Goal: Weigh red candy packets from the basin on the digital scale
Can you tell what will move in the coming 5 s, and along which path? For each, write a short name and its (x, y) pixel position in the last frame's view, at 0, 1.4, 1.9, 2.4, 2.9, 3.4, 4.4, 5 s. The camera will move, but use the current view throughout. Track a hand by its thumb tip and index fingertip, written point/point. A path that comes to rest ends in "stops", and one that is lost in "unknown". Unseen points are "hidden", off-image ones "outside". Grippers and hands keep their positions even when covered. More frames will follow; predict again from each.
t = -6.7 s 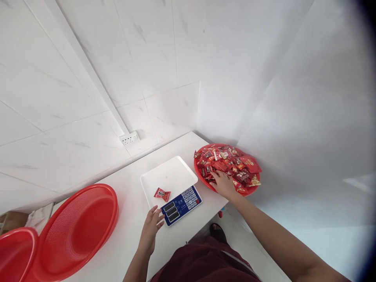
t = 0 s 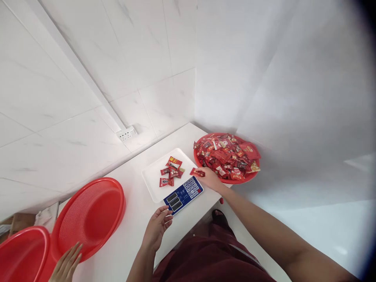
red candy packet with black character: (166, 182) (166, 182) (166, 182) (166, 182) (166, 182) (166, 182) (161, 185) (183, 217)
dark red candy packet with white print: (177, 173) hidden hidden (162, 194) (165, 216) (176, 223) (200, 214) (203, 223)
red candy packet with gold emblem: (198, 172) (214, 178) (196, 179) (188, 181) (179, 187) (168, 179) stops
left hand: (168, 209)/(167, 207) (175, 179)/(176, 173) (171, 182)/(174, 178) (169, 197)/(167, 195) (167, 209)/(167, 213) (184, 226)/(177, 222) (164, 186)/(160, 179) (184, 224)/(183, 209)
right hand: (199, 177)/(196, 170) (215, 175)/(211, 175) (194, 178)/(193, 179) (185, 180)/(185, 182) (176, 186)/(176, 188) (181, 219)/(182, 221) (199, 211)/(198, 210) (192, 208)/(193, 214)

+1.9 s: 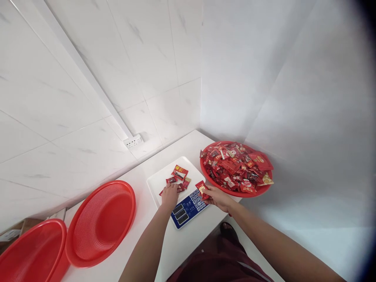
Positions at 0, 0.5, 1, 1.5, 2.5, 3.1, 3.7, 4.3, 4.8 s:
red candy packet with black character: (163, 192) (163, 192) (163, 192) (163, 192) (167, 197) (191, 237) (194, 239) (191, 234) (192, 232)
dark red candy packet with white print: hidden (168, 206) (170, 231) (183, 241) (209, 232) (212, 242) (219, 253) (243, 183) (230, 188)
red candy packet with gold emblem: (203, 190) (195, 192) (185, 199) (174, 190) stops
left hand: (177, 193)/(180, 188) (175, 210)/(173, 207) (173, 223)/(173, 227) (191, 245)/(184, 238) (169, 197)/(165, 189) (191, 242)/(190, 224) (195, 233)/(193, 233) (190, 228)/(189, 222) (189, 227)/(187, 223)
right hand: (201, 189)/(200, 190) (191, 191)/(192, 193) (182, 198)/(182, 200) (188, 235)/(189, 238) (208, 228)/(207, 226) (200, 224)/(200, 231) (194, 235)/(196, 240) (238, 180)/(235, 176) (236, 166)/(236, 163)

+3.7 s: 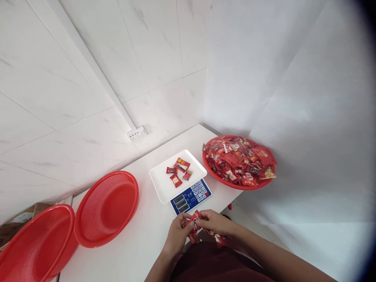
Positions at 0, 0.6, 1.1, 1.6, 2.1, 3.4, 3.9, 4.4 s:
red candy packet with black character: (194, 223) (190, 219) (190, 217) (187, 219) (183, 221) (228, 174) stops
dark red candy packet with white print: (217, 238) (244, 176) (230, 180) (216, 184) (202, 189) (234, 185) stops
red candy packet with gold emblem: (176, 181) (176, 181) (176, 181) (176, 181) (176, 181) (173, 181) (147, 196) (118, 211)
small orange-red candy: hidden hidden hidden (241, 155) (179, 174) stops
left hand: (195, 220)/(193, 220) (190, 215)/(190, 210) (189, 214)/(188, 211) (186, 216)/(186, 212) (184, 218)/(183, 216) (176, 185)/(173, 176) (144, 187)/(136, 182) (192, 175)/(184, 162)
right hand: (194, 221)/(195, 226) (239, 172)/(236, 169) (237, 160)/(238, 156) (237, 156)/(237, 159) (188, 178)/(190, 181) (227, 168)/(227, 176) stops

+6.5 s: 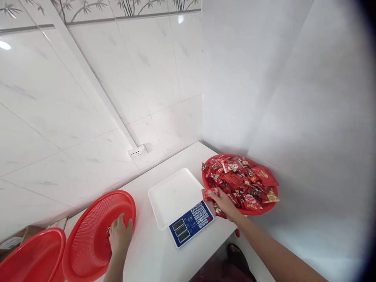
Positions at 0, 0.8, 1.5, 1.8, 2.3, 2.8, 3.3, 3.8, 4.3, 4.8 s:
red candy packet with black character: (210, 194) (171, 195) stops
dark red candy packet with white print: (219, 211) (183, 215) (160, 205) stops
small orange-red candy: (109, 233) (97, 254) stops
red and white candy packet: hidden hidden hidden hidden (241, 178) (189, 242) (167, 247) (167, 252) (174, 249) (180, 252)
small red candy with white pattern: hidden hidden hidden hidden hidden hidden (194, 220) (182, 199) stops
small orange-red candy: hidden hidden hidden hidden hidden hidden hidden (195, 201) (194, 195) (181, 188)
small dark red candy: hidden hidden hidden hidden hidden hidden (176, 256) (177, 262) (183, 260) (187, 269)
left hand: (131, 217)/(127, 212) (185, 218)/(184, 219) (178, 226)/(178, 225) (181, 229)/(181, 229) (185, 230)/(187, 229) (198, 236)/(197, 232) (173, 238)/(174, 238) (174, 243)/(174, 243) (179, 242)/(180, 241) (189, 248)/(188, 247)
right hand: (209, 191)/(209, 193) (195, 202)/(193, 200) (230, 198)/(233, 191) (233, 196)/(233, 191) (237, 179)/(236, 176) (195, 261)/(188, 249) (189, 207)/(189, 209) (193, 185)/(191, 189) (198, 179)/(191, 184) (183, 230)/(181, 230)

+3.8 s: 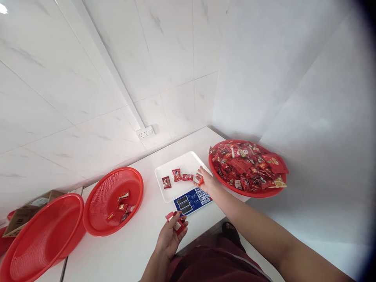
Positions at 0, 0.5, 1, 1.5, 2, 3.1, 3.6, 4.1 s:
red and white candy packet: (173, 219) (179, 217) (185, 220) (178, 219) (193, 231) (175, 191) (173, 191) (173, 186)
small orange-red candy: (200, 180) (200, 176) (188, 167) stops
small dark red candy: (181, 227) (187, 226) (190, 233) (192, 202) (180, 184) stops
left hand: (179, 212)/(179, 213) (184, 212)/(185, 212) (193, 217)/(192, 217) (185, 216)/(183, 214) (199, 247)/(201, 241) (175, 197)/(180, 203) (171, 200)/(168, 192) (172, 187)/(169, 178)
right hand: (199, 165)/(197, 169) (206, 160)/(198, 165) (189, 202)/(186, 203) (192, 197)/(193, 199) (196, 235)/(192, 231) (196, 212)/(197, 216) (202, 194)/(199, 191) (184, 178)/(183, 172)

